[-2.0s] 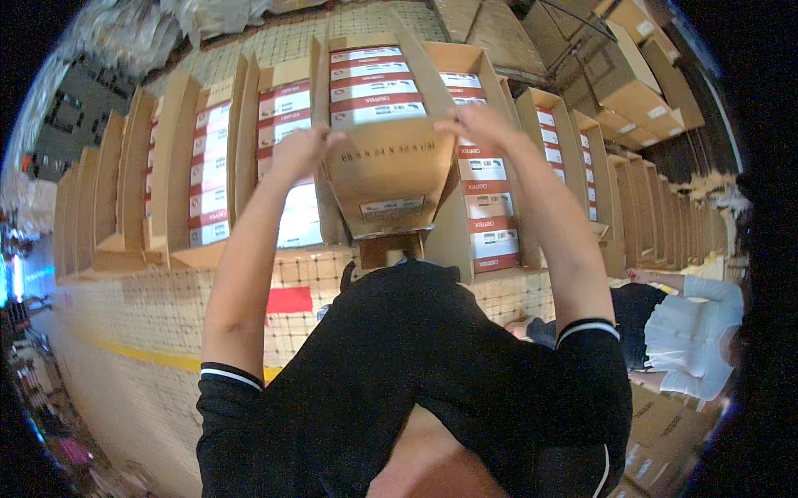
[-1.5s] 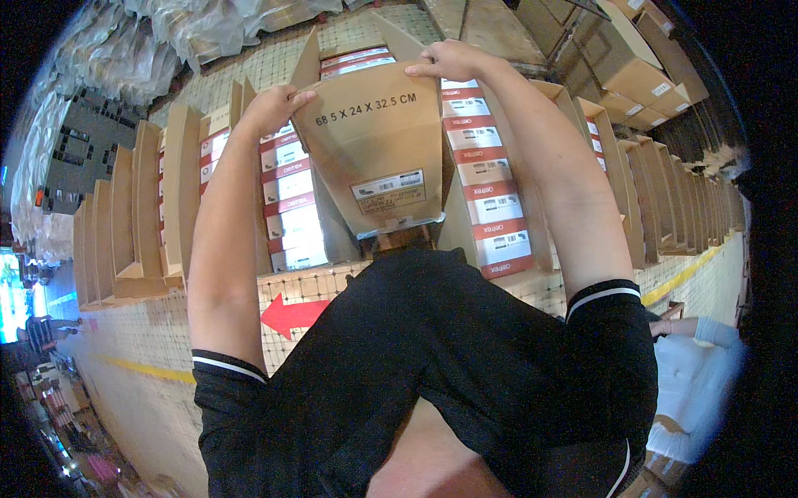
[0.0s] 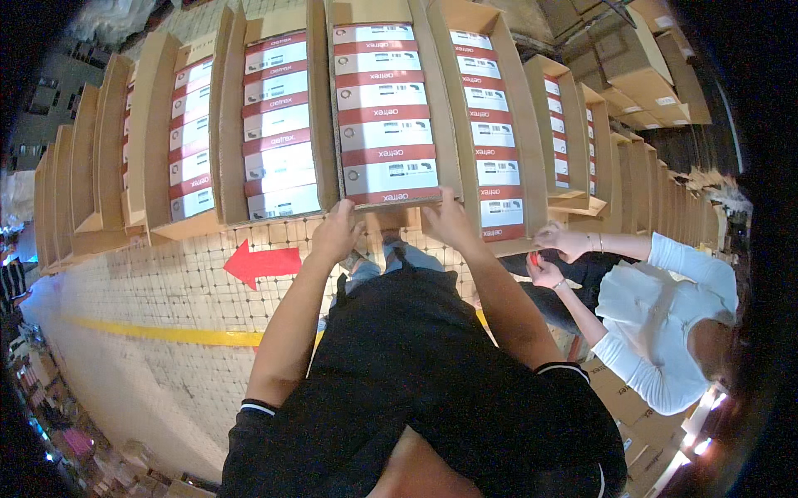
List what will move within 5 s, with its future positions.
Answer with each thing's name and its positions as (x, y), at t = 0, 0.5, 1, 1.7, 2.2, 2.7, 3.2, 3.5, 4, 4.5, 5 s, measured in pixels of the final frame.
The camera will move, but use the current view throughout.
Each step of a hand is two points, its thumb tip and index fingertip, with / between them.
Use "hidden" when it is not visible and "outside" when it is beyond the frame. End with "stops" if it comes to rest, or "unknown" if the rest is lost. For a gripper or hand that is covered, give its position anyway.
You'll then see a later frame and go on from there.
open cardboard carton of shoeboxes: (384, 112) (383, 108) (383, 109) (383, 108) (382, 102) (380, 98) (380, 110) (382, 104) (382, 84) (390, 90) (390, 90)
left hand: (361, 224)/(350, 206) (361, 220)/(351, 202) (360, 223)/(348, 205) (364, 230)/(344, 214) (363, 234)/(345, 222) (365, 238)/(348, 228) (372, 249)/(352, 243) (372, 245)/(354, 237) (371, 241)/(351, 226) (319, 237)/(309, 227) (244, 221)/(237, 225)
right hand: (426, 208)/(441, 188) (426, 203)/(443, 184) (434, 203)/(440, 190) (433, 158)/(435, 148) (430, 165)/(431, 157) (396, 62)/(392, 66) outside/(392, 11) outside/(391, 0) outside (356, 210)/(359, 215) (325, 229)/(332, 197)

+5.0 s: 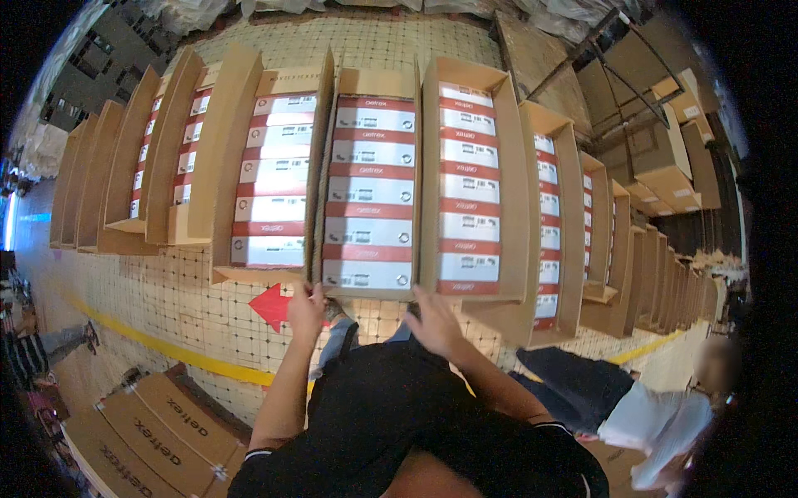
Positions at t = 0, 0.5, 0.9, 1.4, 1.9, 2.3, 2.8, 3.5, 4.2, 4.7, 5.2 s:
open cardboard carton of shoeboxes: (372, 190) (379, 189) (376, 182) (377, 149) (378, 147) (375, 156) (369, 195) stops
left hand: (319, 287)/(309, 288) (340, 303)/(331, 287) (333, 282)/(322, 277) (338, 104)/(302, 106) (337, 93)/(301, 99) (334, 109)/(303, 112) (328, 292)/(317, 289) (319, 242)/(304, 236) stops
right hand: (408, 315)/(418, 285) (409, 309)/(412, 292) (410, 286)/(420, 283) (421, 118)/(455, 116) (423, 104)/(447, 107) (421, 120)/(446, 119) (392, 310)/(403, 311) (419, 247)/(417, 230) (415, 244)/(412, 235) stops

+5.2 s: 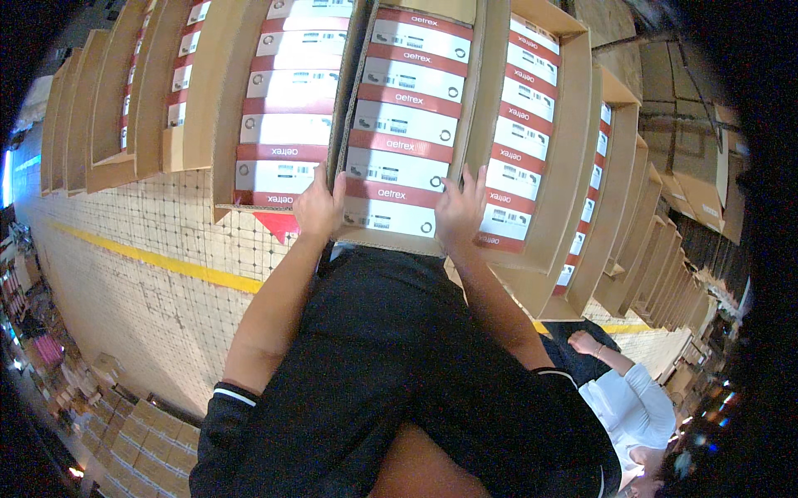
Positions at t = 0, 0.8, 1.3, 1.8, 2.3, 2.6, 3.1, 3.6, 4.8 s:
open cardboard carton of shoeboxes: (403, 123) (407, 111) (405, 115) (407, 97) (408, 81) (412, 82) (413, 93) (408, 108) (408, 108)
open cardboard carton of shoeboxes: (287, 106) (287, 106) (287, 106) (287, 106) (287, 106) (287, 106) (287, 106) (300, 84) (307, 86)
left hand: (342, 176)/(324, 164) (341, 183)/(324, 170) (343, 193)/(325, 176) (342, 198)/(325, 181) (342, 195)/(325, 179) (342, 194)/(324, 177) (343, 182)/(326, 167) (258, 186)/(247, 170) (245, 213)/(238, 205)
right hand: (449, 193)/(445, 182) (440, 157)/(446, 137) (444, 14)/(435, 27) outside outside/(440, 2) (386, 239)/(382, 236) (400, 181)/(400, 170) (339, 207)/(354, 185) (321, 219)/(337, 206)

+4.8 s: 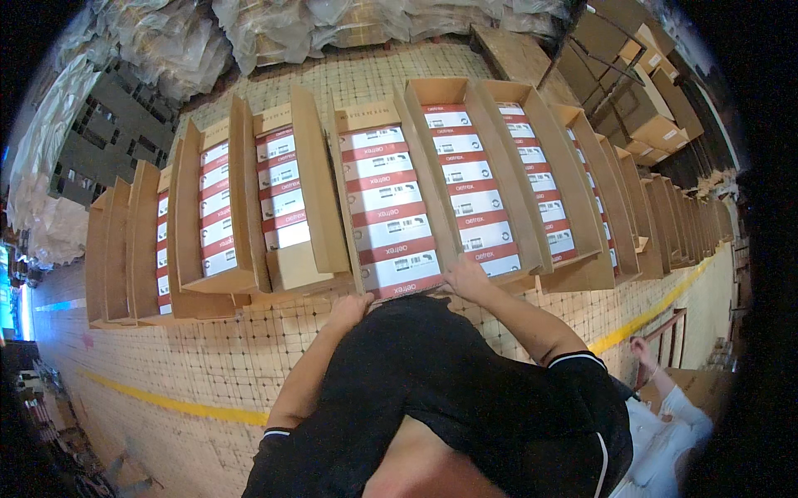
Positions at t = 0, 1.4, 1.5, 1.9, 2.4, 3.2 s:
open cardboard carton of shoeboxes: (385, 202) (380, 184) (383, 191) (385, 206) stops
left hand: (378, 306)/(366, 304) (345, 141)/(327, 155) (351, 179)/(333, 189) (380, 303)/(365, 310) (380, 298)/(371, 302) (380, 299)/(370, 300)
right hand: (443, 292)/(451, 278) (427, 139)/(446, 134) (435, 174)/(452, 166) (444, 284)/(450, 279) (443, 261)/(452, 268) (444, 261)/(452, 268)

